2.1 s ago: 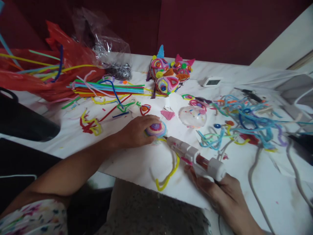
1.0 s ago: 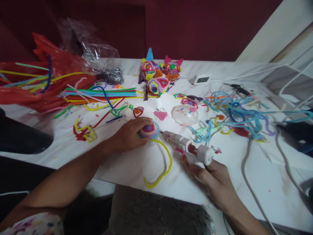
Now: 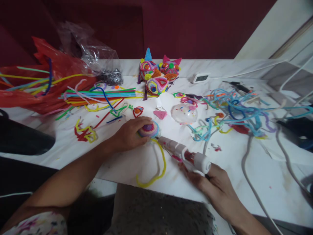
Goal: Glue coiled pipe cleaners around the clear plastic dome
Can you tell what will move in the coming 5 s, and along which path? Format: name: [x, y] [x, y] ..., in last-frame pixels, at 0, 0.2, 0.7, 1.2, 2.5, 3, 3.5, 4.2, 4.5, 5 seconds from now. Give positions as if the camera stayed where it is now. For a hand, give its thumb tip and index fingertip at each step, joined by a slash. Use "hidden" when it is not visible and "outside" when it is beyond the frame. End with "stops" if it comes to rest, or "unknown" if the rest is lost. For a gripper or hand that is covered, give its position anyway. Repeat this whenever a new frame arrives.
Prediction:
dome covered in colorful coiled pipe cleaners: [149, 130] [149, 130] [149, 130] [149, 131] [149, 131] [149, 131] [148, 132] [148, 135] [145, 133] [146, 136]
yellow pipe cleaner: [162, 171] [162, 171] [162, 171] [162, 171] [179, 149] [180, 148] [180, 147] [184, 145] [181, 142] [185, 150]
left hand: [148, 139]/[151, 122] [148, 139]/[152, 122] [148, 139]/[152, 123] [148, 139]/[152, 123] [148, 140]/[151, 124] [146, 140]/[151, 124] [146, 141]/[151, 125] [143, 139]/[151, 123] [148, 137]/[148, 127] [145, 144]/[150, 131]
right hand: [187, 170]/[181, 171] [186, 171]/[180, 174] [184, 167]/[182, 168] [197, 167]/[189, 149] [167, 131]/[163, 135] [164, 129]/[161, 133] [161, 128]/[161, 134] [161, 130]/[154, 129] [158, 128]/[148, 120] [158, 134]/[153, 133]

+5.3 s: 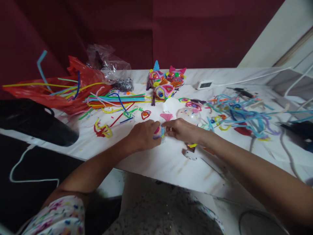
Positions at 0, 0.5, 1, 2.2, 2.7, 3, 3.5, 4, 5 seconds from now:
white hot glue gun: [193, 150] [193, 150] [193, 150] [193, 150] [193, 150] [193, 150] [205, 148] [196, 152] [190, 151]
yellow pipe cleaner: [191, 145] [187, 143] [190, 144] [185, 139] [172, 145] stops
left hand: [160, 139]/[158, 130] [160, 137]/[158, 129] [160, 137]/[157, 129] [158, 136]/[163, 125] stops
right hand: [166, 132]/[161, 134] [164, 132]/[160, 132] [170, 131]/[164, 134] [165, 131]/[165, 129] [200, 141]/[196, 144] [209, 164]/[199, 150] [218, 163]/[205, 147] [194, 169]/[190, 173] [188, 165]/[181, 164]

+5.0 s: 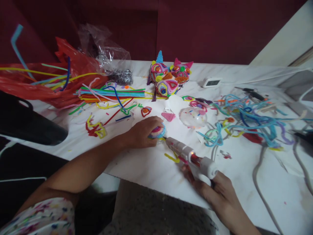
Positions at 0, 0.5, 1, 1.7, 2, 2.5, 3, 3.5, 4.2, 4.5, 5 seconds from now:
white hot glue gun: [195, 160] [193, 161] [193, 159] [193, 155] [193, 154] [193, 153] [194, 146] [195, 151] [191, 141] [195, 148] [194, 155]
right hand: [191, 176]/[183, 174] [191, 177]/[185, 177] [189, 177]/[186, 178] [191, 174]/[186, 173] [190, 173]/[185, 171] [188, 171]/[184, 169] [190, 168]/[183, 163] [192, 175]/[188, 170] [188, 162]/[185, 158] [199, 164]/[190, 149] [205, 167]/[198, 150]

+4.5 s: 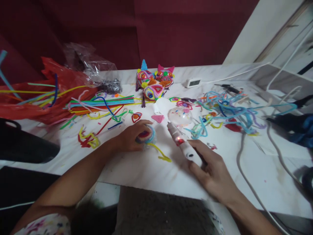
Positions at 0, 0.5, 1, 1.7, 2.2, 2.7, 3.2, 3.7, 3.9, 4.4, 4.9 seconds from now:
white hot glue gun: [183, 144] [184, 152] stops
yellow pipe cleaner: [161, 153] [161, 153] [161, 150] [161, 129] [159, 124] [149, 122] [147, 123] [146, 128] [148, 133] [158, 134] [158, 133]
left hand: [145, 147]/[150, 133] [143, 146]/[150, 134] [144, 146]/[150, 135] [144, 146]/[150, 133] [143, 146]/[150, 133] [145, 146]/[151, 127] [145, 147]/[148, 117] [140, 150]/[142, 120] [139, 151]/[143, 124] [145, 153]/[148, 129] [150, 148]/[148, 129]
right hand: [188, 159]/[179, 146] [195, 161]/[187, 146] [169, 149]/[163, 153] [164, 130]/[156, 136] [156, 129]/[155, 133] [153, 128]/[151, 126] [151, 137]/[148, 128] [150, 139]/[152, 133] [151, 143]/[160, 137] [157, 142]/[159, 138] [157, 139]/[158, 137]

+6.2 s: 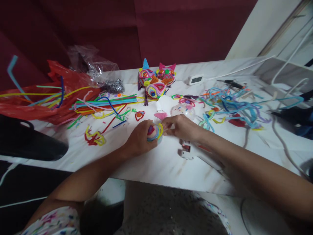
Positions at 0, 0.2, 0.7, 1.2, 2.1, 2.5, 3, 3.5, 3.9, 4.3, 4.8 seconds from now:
white hot glue gun: [188, 149] [188, 149] [188, 149] [195, 146] [188, 136] [180, 144] [177, 152] stops
yellow pipe cleaner: [161, 129] [161, 131] [161, 131] [161, 131] [161, 131] [161, 131] [162, 137] [163, 139] [160, 149] [164, 136] [164, 136]
left hand: [155, 141]/[155, 125] [155, 141]/[155, 125] [156, 141]/[154, 124] [157, 142]/[157, 123] [159, 143]/[157, 123] [158, 143]/[157, 123] [157, 148]/[159, 126] [152, 146]/[158, 125] [152, 145]/[158, 127] [152, 145]/[159, 127] [152, 144]/[158, 131]
right hand: [164, 132]/[161, 131] [174, 134]/[171, 132] [209, 164]/[196, 143] [212, 162]/[200, 146] [196, 154]/[193, 138] [188, 151]/[182, 141] [165, 132]/[165, 138] [167, 134]/[166, 138] [168, 153]/[159, 152] [176, 154]/[164, 147] [207, 167]/[191, 150]

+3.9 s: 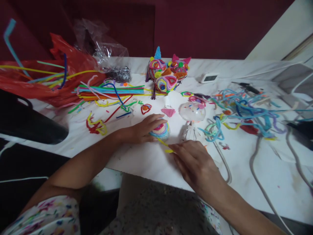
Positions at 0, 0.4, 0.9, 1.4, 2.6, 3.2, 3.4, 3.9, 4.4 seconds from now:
white hot glue gun: [189, 136] [189, 136] [189, 136] [195, 149] [199, 151] [194, 152] [192, 155] [196, 151] [200, 147]
dome covered in colorful coiled pipe cleaners: [159, 130] [159, 130] [160, 129] [161, 128] [157, 119] stops
yellow pipe cleaner: [167, 146] [173, 133] [173, 133] [173, 133] [168, 112] [169, 113] stops
left hand: [158, 141]/[166, 123] [158, 141]/[167, 123] [157, 140]/[166, 127] [157, 140]/[167, 127] [158, 129]/[162, 114] stops
right hand: [175, 152]/[165, 149] [184, 154]/[172, 145] [212, 171]/[197, 151] [211, 169]/[200, 149] [192, 165]/[181, 168] [191, 166]/[176, 157] [190, 169]/[175, 157] [191, 166]/[178, 161] [194, 162]/[182, 157]

